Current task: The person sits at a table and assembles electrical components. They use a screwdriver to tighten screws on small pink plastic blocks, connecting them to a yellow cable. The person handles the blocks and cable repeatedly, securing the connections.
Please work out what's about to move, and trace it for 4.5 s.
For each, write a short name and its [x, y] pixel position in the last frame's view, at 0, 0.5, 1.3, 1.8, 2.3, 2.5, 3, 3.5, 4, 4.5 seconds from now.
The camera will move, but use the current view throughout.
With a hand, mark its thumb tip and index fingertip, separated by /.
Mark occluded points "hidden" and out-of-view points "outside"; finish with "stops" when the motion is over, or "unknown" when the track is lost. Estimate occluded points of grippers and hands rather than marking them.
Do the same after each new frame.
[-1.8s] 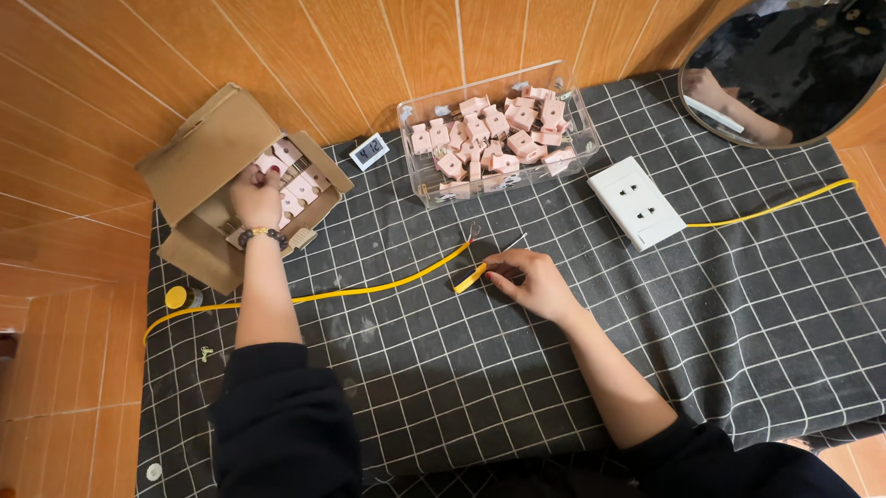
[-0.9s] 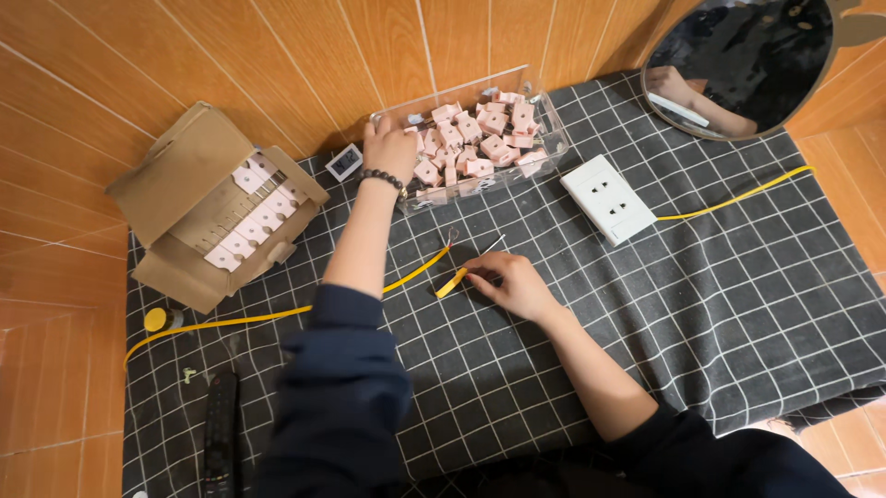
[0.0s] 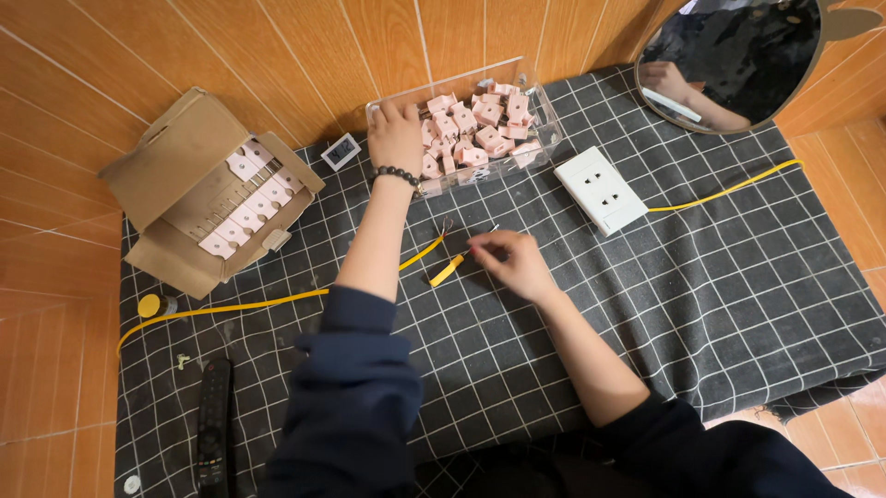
yellow-handled screwdriver: [457, 260] [464, 259] [451, 261] [445, 260] [443, 255] [443, 256] [449, 259] [439, 256] stops
pink plug shell half: hidden [485, 224] [514, 210] [503, 216] [497, 221] stops
left hand: [402, 98]/[404, 106] [483, 269]/[470, 246] [450, 270]/[449, 253] [443, 265]/[449, 252] [432, 262]/[443, 247] [436, 260]/[443, 245] [441, 257]/[448, 245] [422, 251]/[434, 241] [439, 256]/[444, 244] [428, 248]/[438, 238]
right hand: [473, 251]/[466, 241] [487, 229]/[474, 230] [530, 208]/[505, 208] [517, 214]/[502, 205] [501, 223]/[503, 215] [499, 223]/[501, 214] [502, 219]/[503, 212] [494, 224]/[497, 212] stops

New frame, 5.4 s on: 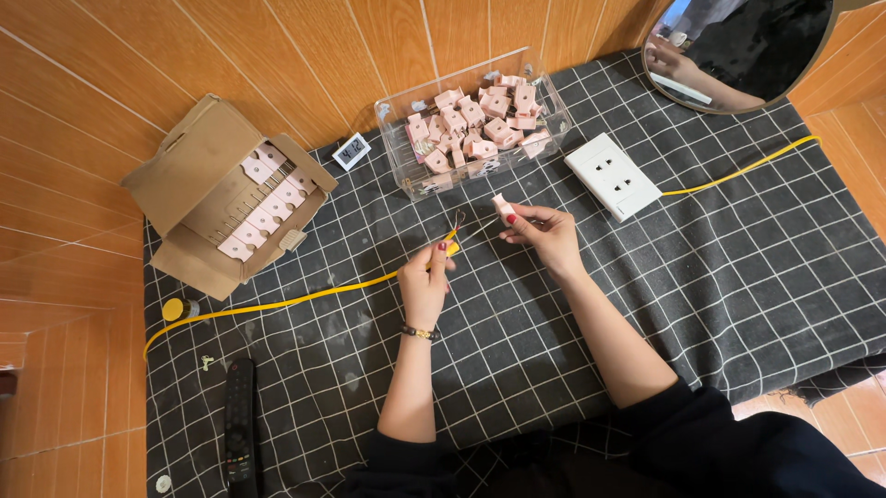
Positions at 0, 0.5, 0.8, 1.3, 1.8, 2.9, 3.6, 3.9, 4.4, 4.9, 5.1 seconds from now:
pink plug shell half: [504, 209] [503, 209] [502, 210] [505, 206] [504, 208] [507, 207] [515, 206] [515, 205] [519, 201] [531, 198] [554, 187]
left hand: [444, 236]/[454, 232] [444, 236]/[453, 239] [444, 238]/[450, 232] [448, 234]/[454, 229] [442, 234]/[453, 232] [456, 246]/[457, 224] [463, 238]/[458, 234] stops
right hand: [501, 210]/[504, 197] [501, 211]/[502, 199] [500, 212]/[501, 198] [504, 209]/[505, 195] [501, 210]/[503, 197] [502, 208]/[504, 194] [504, 211]/[509, 192] [503, 212]/[512, 191] [508, 207]/[512, 192] [539, 194]/[539, 175] [552, 186]/[564, 165]

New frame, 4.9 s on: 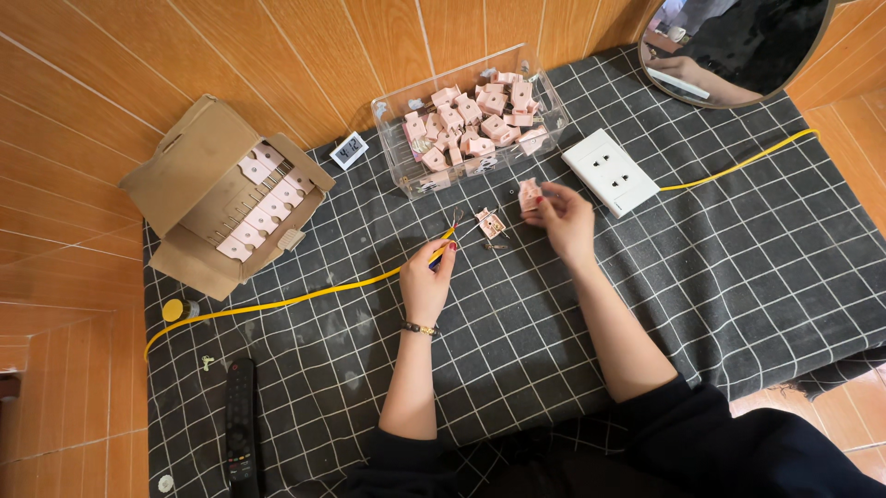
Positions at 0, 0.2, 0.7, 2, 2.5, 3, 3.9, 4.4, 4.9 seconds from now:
pink plug shell half: [529, 195] [552, 183] stops
pink plug shell half: [489, 223] [489, 223] [489, 223] [489, 223] [520, 233] [536, 204] [560, 200] [569, 199] [569, 199]
metal plug pin: [504, 235] [504, 235] [504, 234] [530, 199] hidden hidden [524, 206] [516, 213] [516, 200]
right hand: [536, 191]/[537, 172] [550, 183]/[562, 161] [500, 237]/[510, 229] [528, 193]/[535, 205] [505, 241]/[513, 220] [515, 210]/[529, 192] [533, 208]/[536, 194] [516, 223]/[513, 217] [519, 214]/[517, 193]

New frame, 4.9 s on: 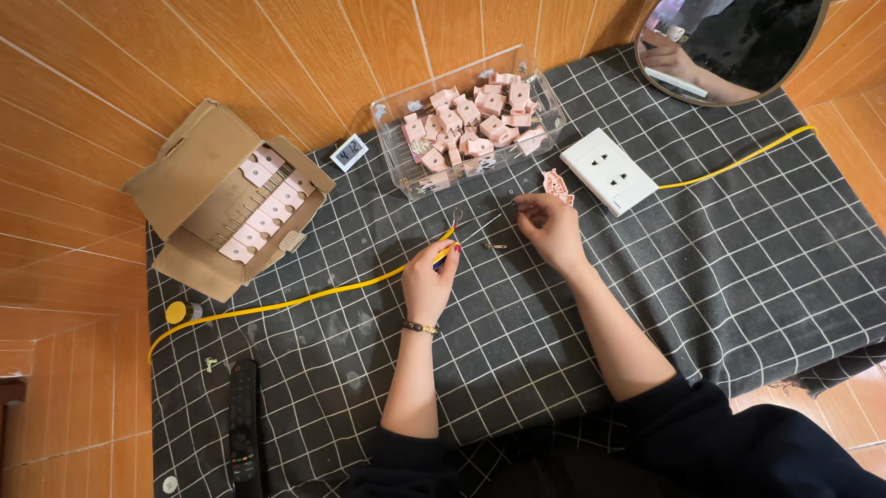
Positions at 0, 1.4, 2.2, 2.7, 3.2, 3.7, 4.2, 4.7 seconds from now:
right hand: [517, 215]/[515, 195] [515, 203]/[508, 195] [516, 201]/[510, 196] [510, 210]/[506, 203] [508, 212]/[505, 206] stops

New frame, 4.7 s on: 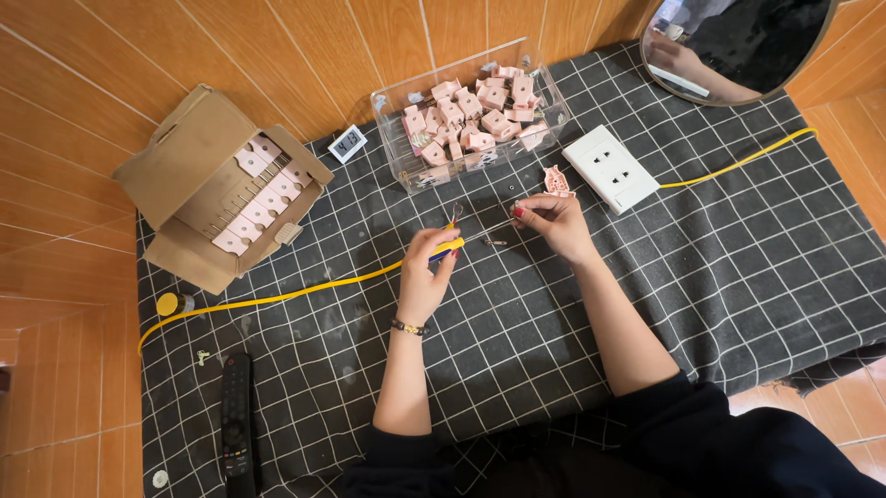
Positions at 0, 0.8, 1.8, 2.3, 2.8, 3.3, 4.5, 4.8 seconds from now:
metal plug pin: [498, 242] [498, 242] [498, 242] [498, 242] [498, 242] [493, 239] [515, 195] [515, 197]
left hand: [455, 244]/[461, 221] [456, 240]/[461, 225] [454, 242]/[457, 219] [445, 229]/[448, 223] [447, 232]/[449, 227] stops
right hand: [506, 207]/[504, 201] [507, 202]/[506, 197] [506, 205]/[503, 198] [512, 201]/[513, 192] [510, 216]/[508, 205] [489, 242]/[494, 227] [514, 198]/[514, 191] [516, 194]/[516, 190]

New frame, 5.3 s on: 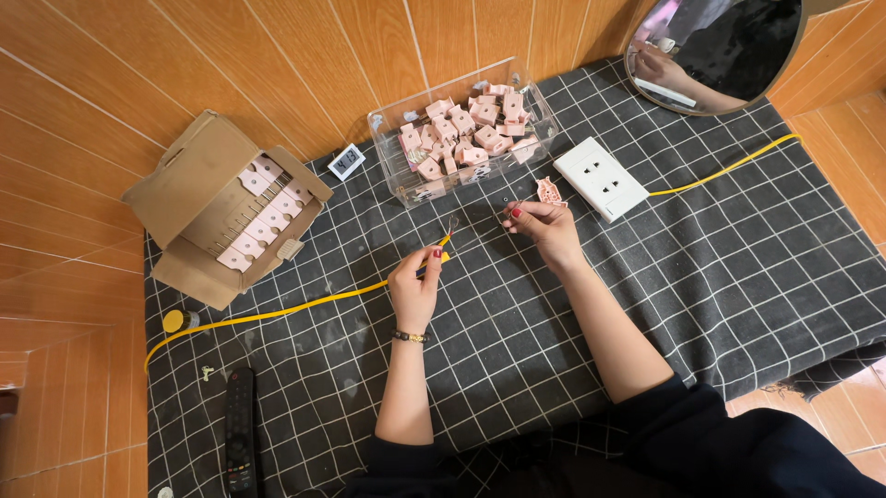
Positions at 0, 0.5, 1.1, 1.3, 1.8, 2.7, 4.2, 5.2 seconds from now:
yellow-handled screwdriver: [443, 257] [439, 257] [439, 256] [439, 256] [440, 257] [447, 258] [447, 256] [481, 274]
metal plug pin: [509, 208] [509, 209] [508, 211] [508, 212] [508, 214] [501, 219] [501, 219] [533, 195]
left hand: [438, 246]/[440, 242] [445, 247]/[444, 240] [451, 247]/[447, 238] [451, 247]/[447, 238] [452, 247]/[448, 237] [451, 253]/[452, 244] [451, 258]/[452, 239] [483, 278]/[487, 264]
right hand: [509, 205]/[506, 198] [508, 204]/[507, 196] [505, 205]/[501, 197] [505, 204]/[501, 197] [505, 207]/[500, 199] [497, 219]/[493, 212] [496, 220]/[493, 211] [527, 192]/[526, 186]

